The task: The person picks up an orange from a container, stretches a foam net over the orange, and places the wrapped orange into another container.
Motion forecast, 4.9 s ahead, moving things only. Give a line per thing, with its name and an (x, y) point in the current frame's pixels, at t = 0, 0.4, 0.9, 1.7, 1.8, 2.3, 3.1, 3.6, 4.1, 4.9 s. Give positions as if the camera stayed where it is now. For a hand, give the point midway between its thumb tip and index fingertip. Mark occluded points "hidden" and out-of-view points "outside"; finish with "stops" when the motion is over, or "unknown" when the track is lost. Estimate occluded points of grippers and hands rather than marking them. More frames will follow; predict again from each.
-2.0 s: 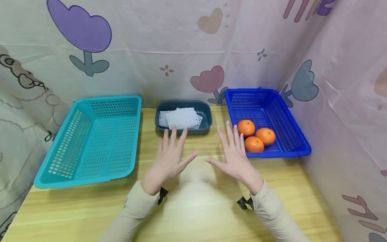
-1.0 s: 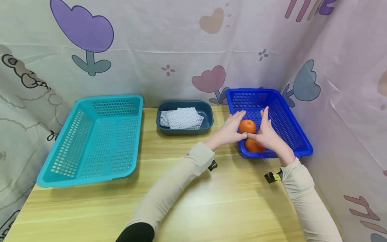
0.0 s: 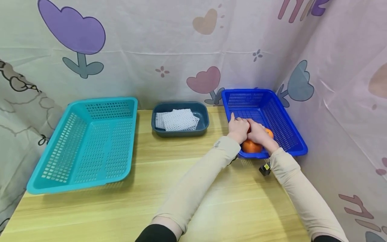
orange: (247, 126) (248, 125) (252, 112) (210, 122) (204, 126) (185, 144) (183, 155) stops
left hand: (242, 125) (244, 125) (249, 111) (206, 124) (200, 128) (180, 146) (177, 158) stops
right hand: (242, 127) (245, 125) (251, 111) (210, 122) (204, 126) (184, 145) (182, 155) (183, 155) (181, 119) (179, 113)

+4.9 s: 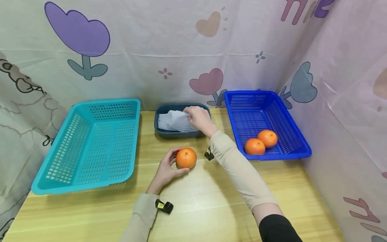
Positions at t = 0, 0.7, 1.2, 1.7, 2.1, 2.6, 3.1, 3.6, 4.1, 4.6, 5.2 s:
white foam net sleeve: (180, 119) (175, 107) (172, 125) (173, 151) (185, 156) (186, 159) (186, 159) (190, 165) (187, 155) (185, 158) (186, 159)
left hand: (181, 160) (180, 157) (167, 138) (170, 146) (176, 151) (176, 153) (175, 155) (177, 158) (169, 145) (169, 150) (172, 153)
right hand: (181, 114) (183, 105) (179, 127) (179, 153) (186, 149) (186, 149) (190, 144) (192, 147) (192, 142) (192, 146) (193, 149)

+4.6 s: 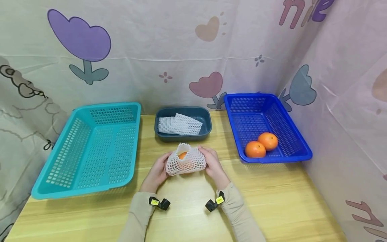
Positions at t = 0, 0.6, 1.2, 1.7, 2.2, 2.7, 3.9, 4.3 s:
orange: (186, 161) (186, 161) (187, 161) (187, 161) (187, 160) (186, 159) (178, 154) (179, 153)
left hand: (170, 153) (173, 156) (170, 154) (168, 153) (186, 161) (184, 161) (174, 153) (174, 152)

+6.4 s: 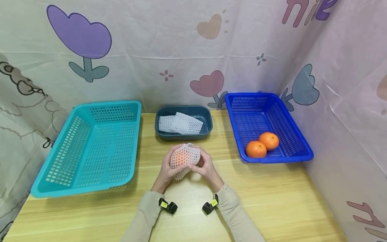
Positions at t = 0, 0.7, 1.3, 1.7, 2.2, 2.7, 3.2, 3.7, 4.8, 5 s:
orange: (181, 158) (182, 156) (184, 154) (183, 153) (184, 153) (185, 147) (188, 137) (189, 141) (190, 139) (188, 138)
white foam net sleeve: (184, 159) (185, 157) (186, 155) (186, 153) (186, 154) (188, 148) (190, 138) (191, 142) (191, 139) (190, 138)
left hand: (181, 155) (177, 153) (180, 154) (176, 154) (177, 154) (179, 148) (178, 139) (178, 145) (175, 136) (173, 134)
right hand: (184, 158) (186, 155) (188, 154) (190, 151) (191, 150) (191, 146) (197, 138) (198, 136) (196, 137) (194, 136)

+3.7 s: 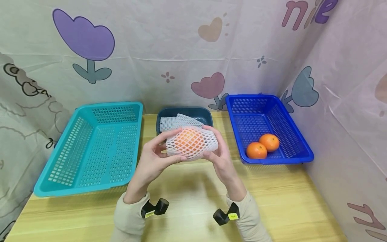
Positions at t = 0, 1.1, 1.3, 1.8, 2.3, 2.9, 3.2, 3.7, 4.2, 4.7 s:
left hand: (179, 145) (176, 136) (174, 134) (177, 136) (177, 137) (179, 140) (181, 141) (177, 134) (178, 137) (179, 143)

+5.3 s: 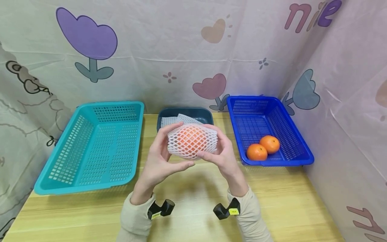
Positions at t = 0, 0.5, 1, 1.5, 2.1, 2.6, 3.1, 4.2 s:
left hand: (181, 145) (178, 137) (180, 140) (182, 147) (180, 145) (179, 137) stops

